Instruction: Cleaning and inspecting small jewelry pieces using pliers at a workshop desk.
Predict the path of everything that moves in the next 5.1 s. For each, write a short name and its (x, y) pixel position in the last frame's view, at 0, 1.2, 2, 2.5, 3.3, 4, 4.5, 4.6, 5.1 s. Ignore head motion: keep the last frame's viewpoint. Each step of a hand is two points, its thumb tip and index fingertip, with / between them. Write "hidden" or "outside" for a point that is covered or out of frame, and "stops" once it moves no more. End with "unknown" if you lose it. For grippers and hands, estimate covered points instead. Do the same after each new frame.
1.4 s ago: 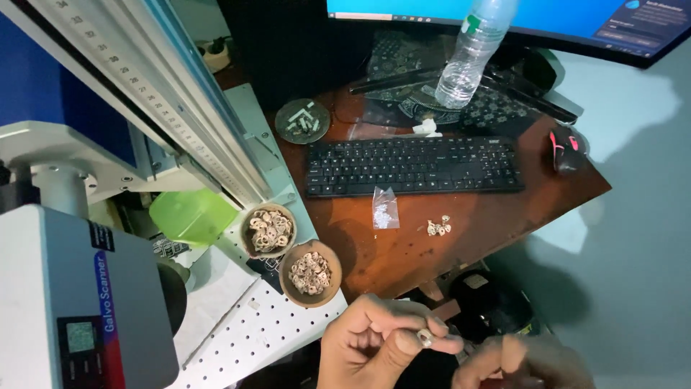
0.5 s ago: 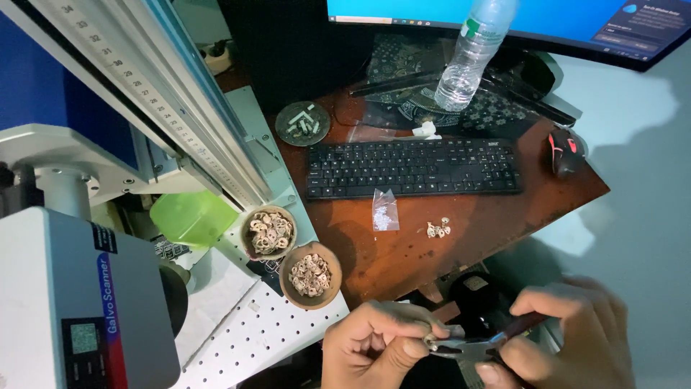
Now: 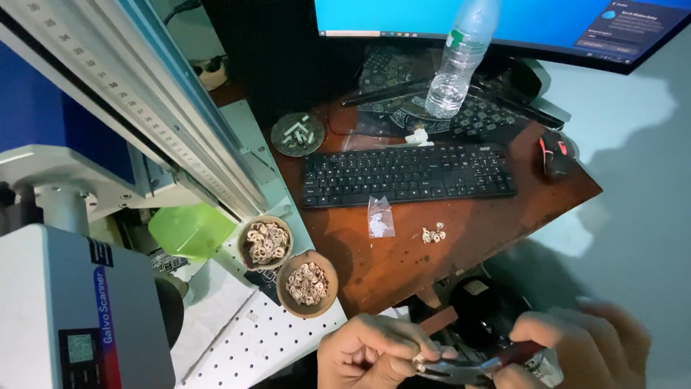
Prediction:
red-handled pliers: (486, 372) (484, 336) (485, 339) (483, 346) (477, 352) (474, 351) (476, 352) (476, 352) (479, 357)
small rose-gold jewelry piece: (418, 360) (424, 369) (428, 373) (414, 340) (412, 337) (416, 339) (416, 341) (415, 341) (417, 348)
left hand: (411, 356)/(412, 348) (417, 358)/(414, 362) (431, 368)/(420, 372) (402, 331)/(405, 334) (404, 330)/(408, 330) (411, 333)/(410, 331) (411, 331)/(410, 331) (410, 330)/(410, 331) (411, 338)/(410, 336)
right hand: (511, 335)/(513, 336) (429, 370)/(441, 358) (483, 373)/(483, 387) (487, 352)/(494, 375) (484, 361)/(499, 362) (480, 357)/(506, 361) (476, 358)/(509, 368) (476, 356)/(510, 368) (480, 363)/(509, 369)

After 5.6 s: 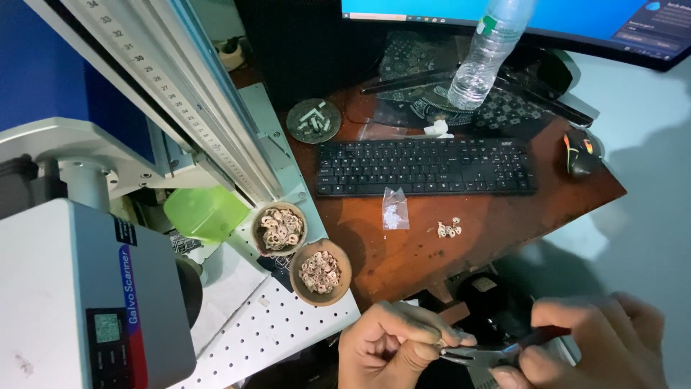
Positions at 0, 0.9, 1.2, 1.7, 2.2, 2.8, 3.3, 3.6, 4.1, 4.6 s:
small rose-gold jewelry piece: (442, 348) (437, 344) (440, 351) (445, 361) (444, 366) (446, 375) (445, 368) (445, 358) (447, 369) (450, 372)
left hand: (433, 337)/(430, 334) (426, 327)/(437, 330) (432, 332)/(446, 330) (438, 337)/(451, 339) (438, 340)/(455, 342) (446, 353)/(455, 356) (445, 340)/(458, 349) (444, 332)/(456, 342) (443, 352)/(456, 350) (451, 359)/(458, 357)
right hand: (498, 364)/(531, 371) (513, 346)/(538, 359) (516, 355)/(541, 366) (512, 350)/(546, 358) (502, 354)/(540, 361) (497, 359)/(539, 362) (498, 356)/(532, 357) (500, 357)/(533, 358) (509, 370)/(548, 368) (507, 363)/(545, 367)

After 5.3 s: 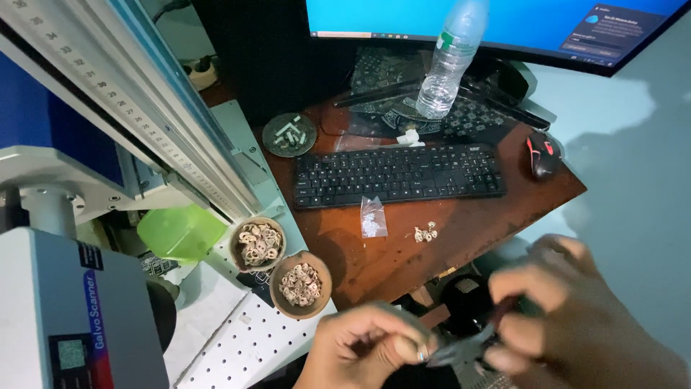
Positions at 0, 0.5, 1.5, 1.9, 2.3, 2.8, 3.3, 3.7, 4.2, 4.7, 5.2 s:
red-handled pliers: (478, 344) (490, 314) (456, 342) (454, 353) (454, 357) (456, 353) (450, 343) (447, 339) (451, 343) stops
small rose-gold jewelry piece: (422, 353) (425, 339) (410, 350) (416, 361) (415, 365) (413, 359) (413, 342) stops
left hand: (421, 347)/(426, 340) (419, 334)/(421, 332) (412, 344)/(416, 333) (414, 353)/(419, 343) (414, 358)/(416, 345) (415, 352)/(415, 339) (413, 339)/(420, 333) stops
right hand: (488, 354)/(516, 346) (438, 336)/(497, 361) (461, 339)/(473, 374) (456, 338)/(445, 362) (456, 339)/(467, 374) (459, 343)/(485, 378) (453, 332)/(450, 362) (452, 331)/(442, 364) (457, 339)/(475, 360) (460, 335)/(478, 361) (459, 336)/(468, 361)

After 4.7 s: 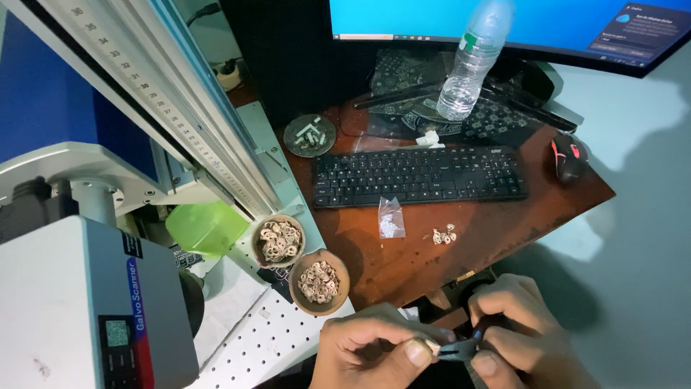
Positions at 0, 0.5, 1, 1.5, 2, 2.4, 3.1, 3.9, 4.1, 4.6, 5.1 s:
red-handled pliers: (472, 346) (472, 344) (472, 346) (469, 344) (471, 345) (472, 352) (463, 354) (451, 351) (452, 349) (452, 349) (449, 334)
small rose-gold jewelry piece: (433, 347) (432, 345) (432, 346) (429, 343) (427, 343) (427, 352) (423, 355) (419, 348) (419, 347) (420, 344) (416, 314)
left hand: (433, 338)/(439, 332) (432, 335)/(438, 328) (430, 336)/(437, 333) (431, 336)/(433, 334) (429, 340)/(427, 331) (430, 351)/(424, 342) (421, 353)/(419, 342) (420, 348)/(419, 337) (419, 341)/(419, 333) (415, 339)/(422, 332) (416, 319)/(421, 314)
right hand: (480, 336)/(498, 364) (479, 337)/(487, 363) (483, 337)/(503, 363) (480, 338)/(493, 362) (480, 341)/(494, 360) (486, 351)/(492, 362) (466, 353)/(479, 375) (459, 347)/(439, 367) (457, 340)/(431, 363) (461, 340)/(443, 372) (463, 334)/(430, 337)

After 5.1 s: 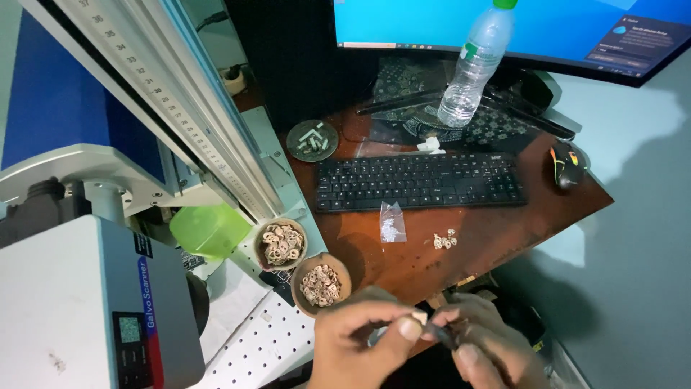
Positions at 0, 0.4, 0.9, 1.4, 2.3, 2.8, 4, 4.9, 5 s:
red-handled pliers: (450, 337) (513, 303) (502, 286) (471, 228) (495, 206) (498, 208) (478, 292) (489, 304) (481, 304)
small rose-gold jewelry piece: (419, 317) (445, 322) (441, 286) (450, 233) hidden hidden hidden hidden hidden
left hand: (419, 322)/(424, 317) (441, 322)/(443, 325) (429, 296)/(433, 283) (346, 265)/(360, 253) (320, 297)/(335, 279) (339, 291)/(352, 280) (434, 311)/(439, 293) (448, 320)/(456, 302) (440, 314)/(446, 308)
right hand: (465, 338)/(432, 340) (454, 332)/(455, 311) (455, 285)/(462, 284) (460, 238)/(458, 240) (486, 208)/(478, 218) (487, 211)/(478, 219) (455, 296)/(449, 306) (460, 307)/(455, 314) (453, 308)/(453, 319)

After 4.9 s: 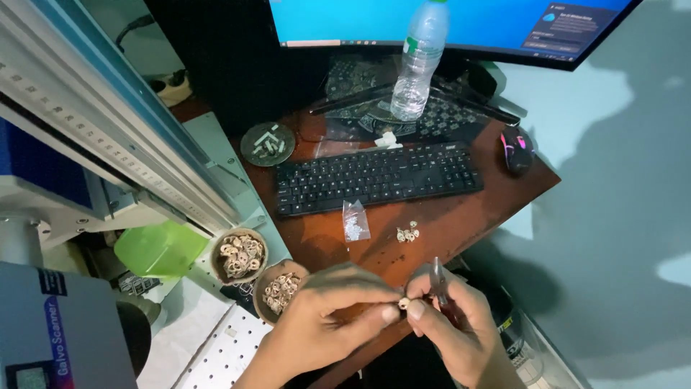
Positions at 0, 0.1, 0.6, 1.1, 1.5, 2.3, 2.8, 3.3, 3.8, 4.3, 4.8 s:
red-handled pliers: (442, 294) (433, 295) (386, 234) (357, 248) (353, 246) (430, 312) (442, 336) (449, 347) (452, 353) (456, 353) (438, 342)
small rose-gold jewelry piece: (404, 304) (399, 308) (328, 264) (295, 271) (293, 289) (365, 300) (377, 314) (383, 328) (386, 333) (387, 344) (377, 342)
left hand: (397, 316)/(404, 298) (390, 311)/(396, 304) (323, 270)/(326, 276) (288, 280)/(289, 282) (287, 297)/(283, 298) (358, 307)/(361, 307) (369, 326)/(372, 316) (372, 341)/(377, 331) (366, 342)/(383, 339) (361, 351)/(380, 349) (353, 342)/(370, 344)
right hand: (415, 301)/(411, 308) (407, 303)/(409, 313) (380, 245)/(367, 257) (350, 249)/(355, 251) (354, 250)/(358, 250) (388, 301)/(387, 302) (393, 309)/(396, 315) (399, 321)/(400, 321) (401, 325)/(401, 324) (398, 327)/(402, 328) (387, 332)/(389, 330)

